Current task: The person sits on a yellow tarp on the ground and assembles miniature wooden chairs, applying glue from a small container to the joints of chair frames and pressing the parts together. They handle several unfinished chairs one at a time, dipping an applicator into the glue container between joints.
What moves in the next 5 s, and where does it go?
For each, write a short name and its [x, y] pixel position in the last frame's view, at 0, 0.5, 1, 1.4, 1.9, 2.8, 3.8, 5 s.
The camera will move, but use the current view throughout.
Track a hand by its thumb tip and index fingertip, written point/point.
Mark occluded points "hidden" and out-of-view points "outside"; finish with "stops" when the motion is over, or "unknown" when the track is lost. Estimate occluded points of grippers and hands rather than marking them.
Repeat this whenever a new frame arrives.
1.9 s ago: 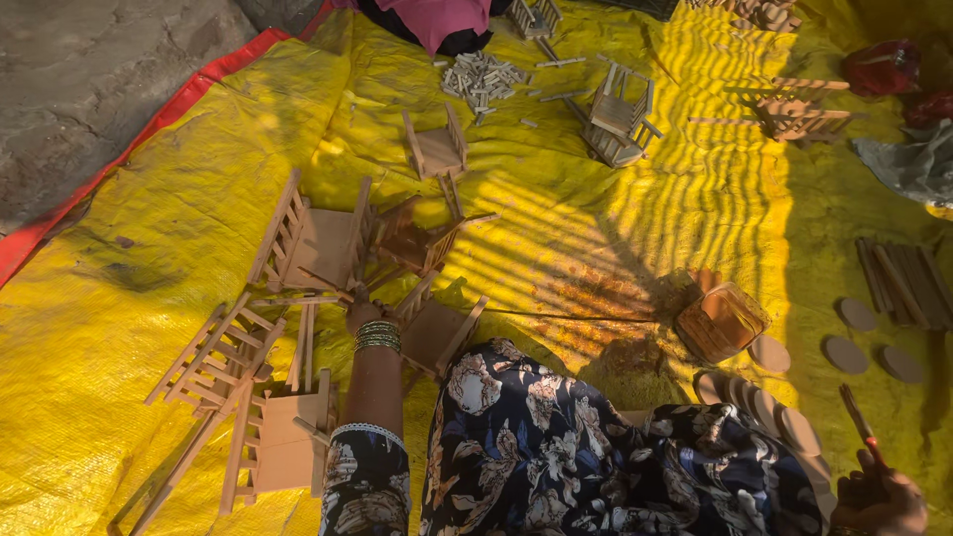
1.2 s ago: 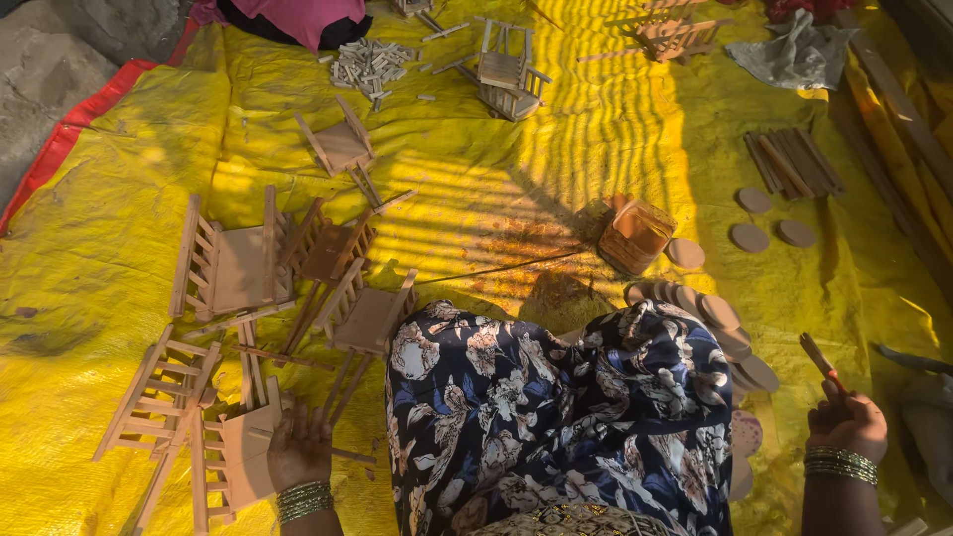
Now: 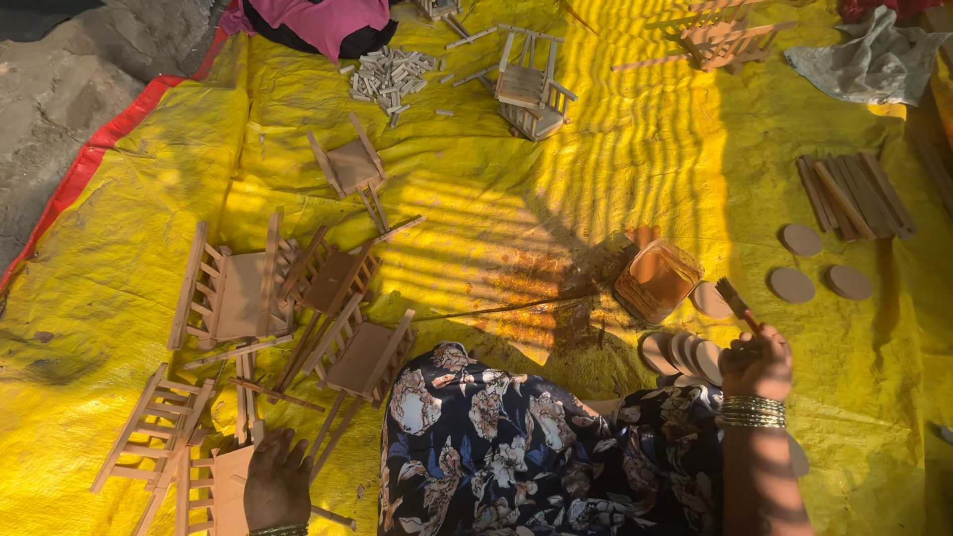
red-handled paintbrush: [746, 316] [688, 322] [644, 316] [605, 248] [573, 210] [658, 389] [639, 338] [607, 361]
pale miniature wooden frame with rails: [521, 83] [521, 83] [521, 83] [521, 83] [521, 83] hidden [559, 187] [556, 203]
pale miniature wooden frame with rails: [533, 116] [533, 116] [533, 116] [533, 116] [533, 116] hidden [571, 237] [564, 248]
left hand: [268, 442]/[276, 431] [490, 293]/[491, 289] [539, 313]/[534, 307] [558, 334]/[554, 329] [557, 346]/[554, 346] [545, 163]/[525, 162] [558, 254]/[558, 235] [534, 219]/[516, 214]
right hand: [765, 328]/[765, 333] [698, 332]/[672, 333] [636, 346]/[633, 337] [614, 270]/[608, 265] [581, 227]/[576, 225] [650, 417]/[639, 410] [627, 374]/[621, 365] [606, 378]/[600, 374]

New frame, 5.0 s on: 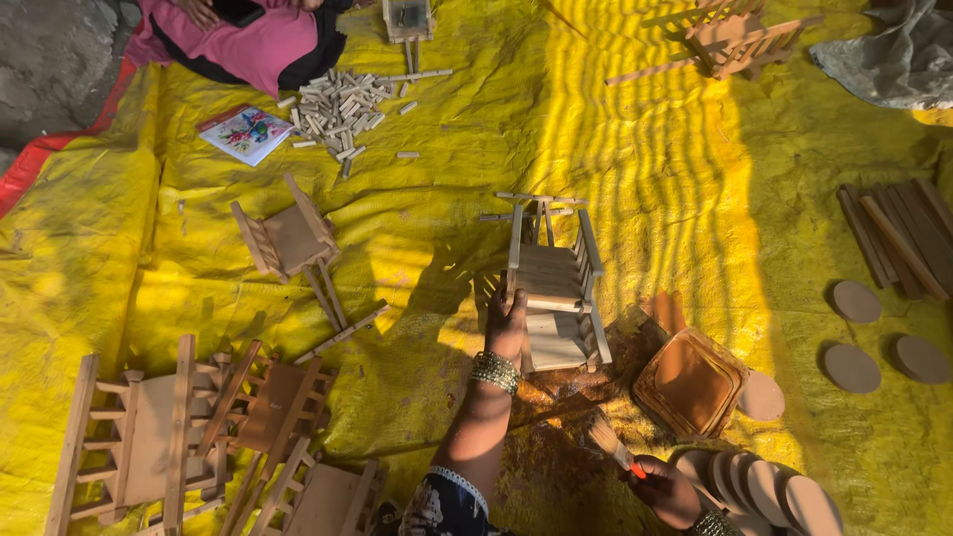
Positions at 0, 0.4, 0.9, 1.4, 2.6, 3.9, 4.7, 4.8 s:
red-handled paintbrush: [622, 454] [676, 419] [631, 318] [938, 500] outside [886, 514] [709, 386] [719, 391]
pale miniature wooden frame with rails: [549, 274] [548, 279] [475, 231] [457, 248] [519, 423] [550, 512] [515, 415] [515, 414]
pale miniature wooden frame with rails: [558, 338] [558, 338] [555, 328] [781, 440] outside stops
left hand: [523, 286]/[501, 274] [541, 300]/[534, 294] [483, 288]/[473, 270] [472, 291]/[451, 266] [491, 385]/[467, 365] [513, 428]/[512, 408] [450, 365]/[480, 359] [442, 367]/[477, 361]
right hand: [622, 477]/[615, 472] [641, 443]/[638, 428] [590, 339]/[594, 333] [867, 533]/[884, 528] outside [820, 502]/[814, 498] [703, 384]/[713, 369] [716, 385]/[721, 385]

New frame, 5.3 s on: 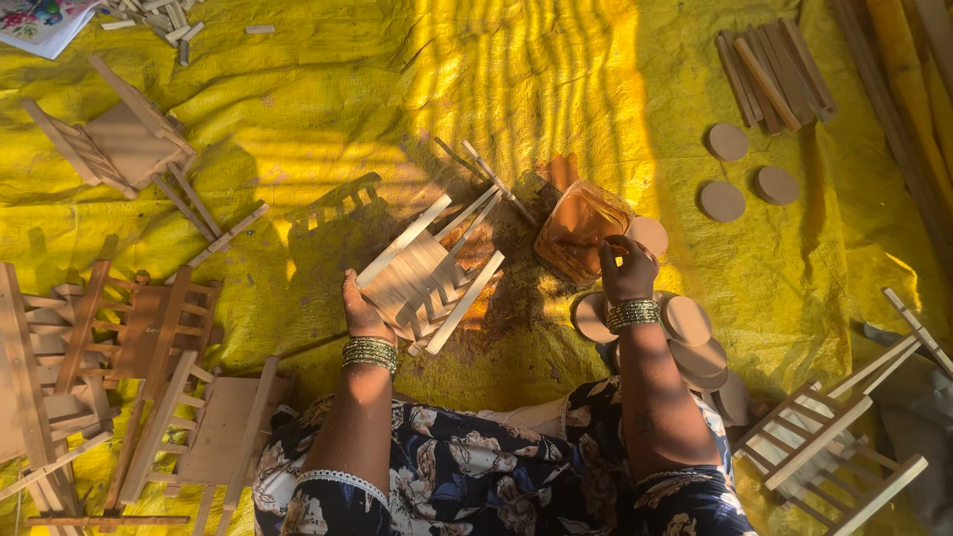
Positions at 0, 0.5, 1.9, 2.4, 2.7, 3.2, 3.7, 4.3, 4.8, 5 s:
red-handled paintbrush: [603, 246] [602, 236] [613, 243] [610, 253] [603, 247] [609, 249] [609, 239] [626, 240] [638, 261] [641, 262]
pale miniature wooden frame with rails: [418, 284] [422, 284] [467, 274] [492, 297] [501, 300] [506, 308] [416, 269] [404, 259] [416, 252] [414, 254]
left hand: [346, 272]/[380, 263] [351, 271]/[383, 263] [427, 316]/[410, 252] [439, 324]/[469, 286] [470, 329]/[477, 322] [488, 341]/[466, 336] [284, 301]/[316, 312] [318, 302]/[331, 293] [329, 277]/[344, 271] [337, 276]/[345, 269]
right hand: [599, 243]/[604, 241] [603, 243]/[608, 240] [632, 244]/[633, 242] [612, 245]/[612, 247] [599, 246]/[602, 241] [610, 248]/[611, 247] [607, 243]/[610, 237] [627, 240]/[627, 237] [645, 260]/[644, 257] [651, 262]/[649, 259]

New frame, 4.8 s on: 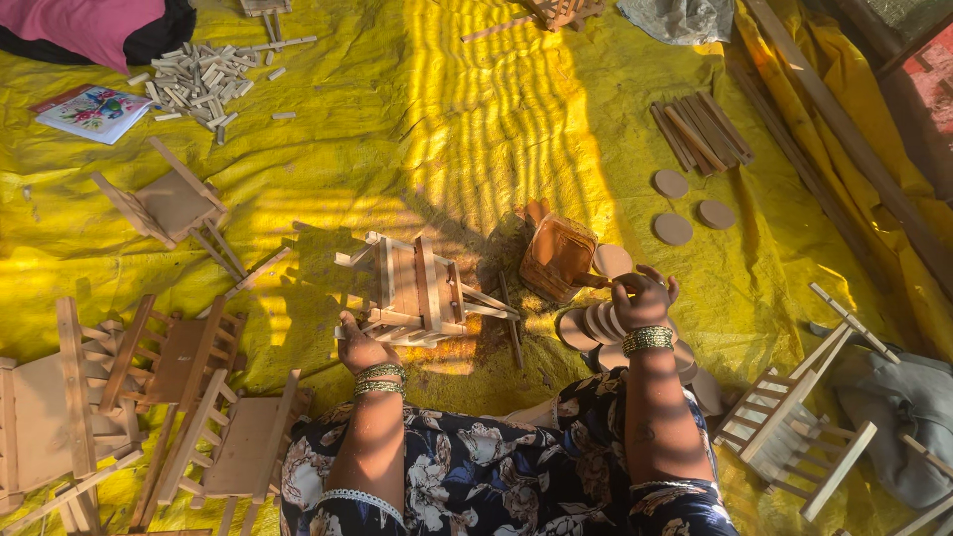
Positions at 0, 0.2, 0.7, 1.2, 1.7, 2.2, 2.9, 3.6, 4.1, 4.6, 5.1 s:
red-handled paintbrush: [608, 283] [610, 283] [608, 273] [601, 275] [600, 279] [482, 283] [481, 314] [475, 274] [469, 278] [452, 314] [449, 331]
left hand: [340, 312]/[352, 309] [346, 312]/[353, 307] [353, 309]/[359, 306] [367, 298]/[365, 295] [378, 292]/[366, 293] [377, 292]/[365, 296] [373, 304]/[371, 304] [376, 303]/[369, 299] [371, 301]/[367, 296] [377, 303]/[373, 300] [374, 304]/[360, 301]
right hand: [613, 281]/[612, 279] [618, 282]/[617, 280] [614, 279]/[614, 274] [601, 291]/[603, 279] [632, 289]/[620, 281] [504, 297]/[502, 290] [488, 320]/[483, 311] [497, 288]/[489, 279] [489, 291]/[485, 285] [457, 325]/[450, 313] [459, 344]/[466, 344]

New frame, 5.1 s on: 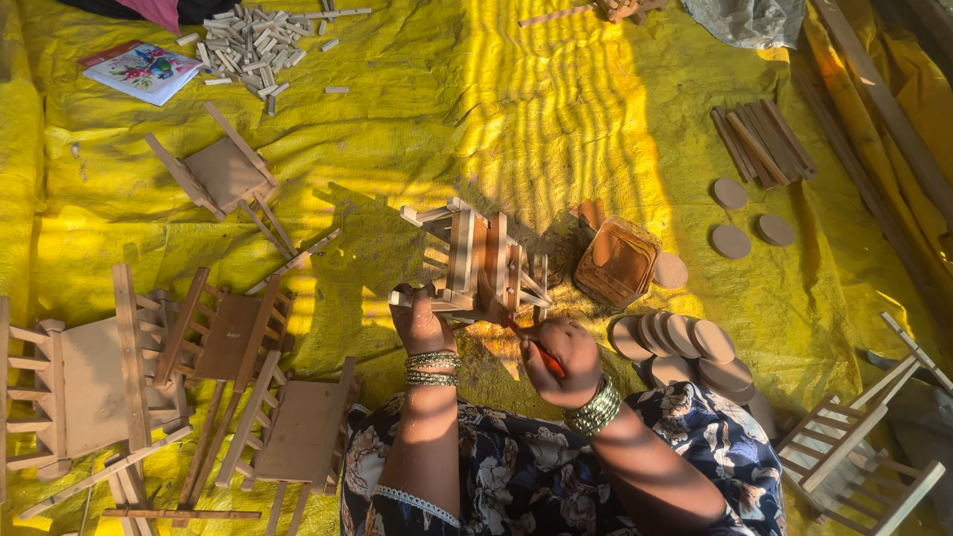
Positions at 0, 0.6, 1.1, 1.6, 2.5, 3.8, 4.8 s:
red-handled paintbrush: [517, 329] [508, 306] [504, 275] [510, 314] [505, 324] [560, 312] [859, 415]
left hand: [423, 292]/[408, 287] [421, 289]/[406, 284] [421, 286]/[407, 281] [411, 293]/[406, 289] [410, 295]/[406, 291] [417, 292]/[410, 286] [453, 271]/[406, 297]
right hand: [527, 344]/[534, 344] [519, 341]/[513, 323] [510, 308]/[510, 281] [530, 336]/[525, 323] [516, 341]/[524, 340] [580, 333]/[574, 315] [938, 482]/[902, 459]

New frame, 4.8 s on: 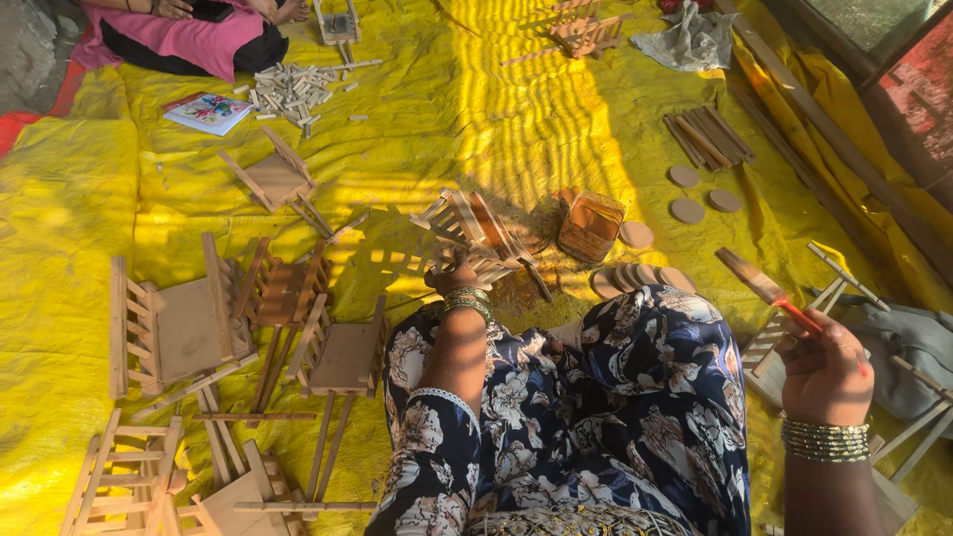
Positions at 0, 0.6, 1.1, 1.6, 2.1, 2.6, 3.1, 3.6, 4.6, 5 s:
red-handled paintbrush: [777, 299] [737, 299] [693, 291] [604, 244] [533, 228] [514, 257] [537, 225] [541, 218] [544, 210] [523, 242]
pale miniature wooden frame with rails: [474, 237] [472, 240] [456, 251] [430, 262] [448, 238] [466, 249] [463, 246] [472, 246] [483, 235] [456, 235]
left hand: [458, 238]/[421, 266] [455, 242]/[434, 255] [428, 262]/[425, 274] [373, 275]/[390, 272] [379, 251]/[403, 252] [424, 268]/[422, 271] [421, 267]/[416, 282] [435, 272]/[431, 285] [456, 261]/[455, 269] [431, 266]/[431, 276]
right hand: [837, 335]/[813, 327] [787, 323]/[766, 320] [736, 309]/[718, 303] [640, 254]/[625, 252] [565, 227]/[554, 223] [525, 268]/[520, 257] [554, 238]/[551, 233] [555, 237]/[551, 233] [550, 231]/[546, 216] [539, 253]/[531, 243]

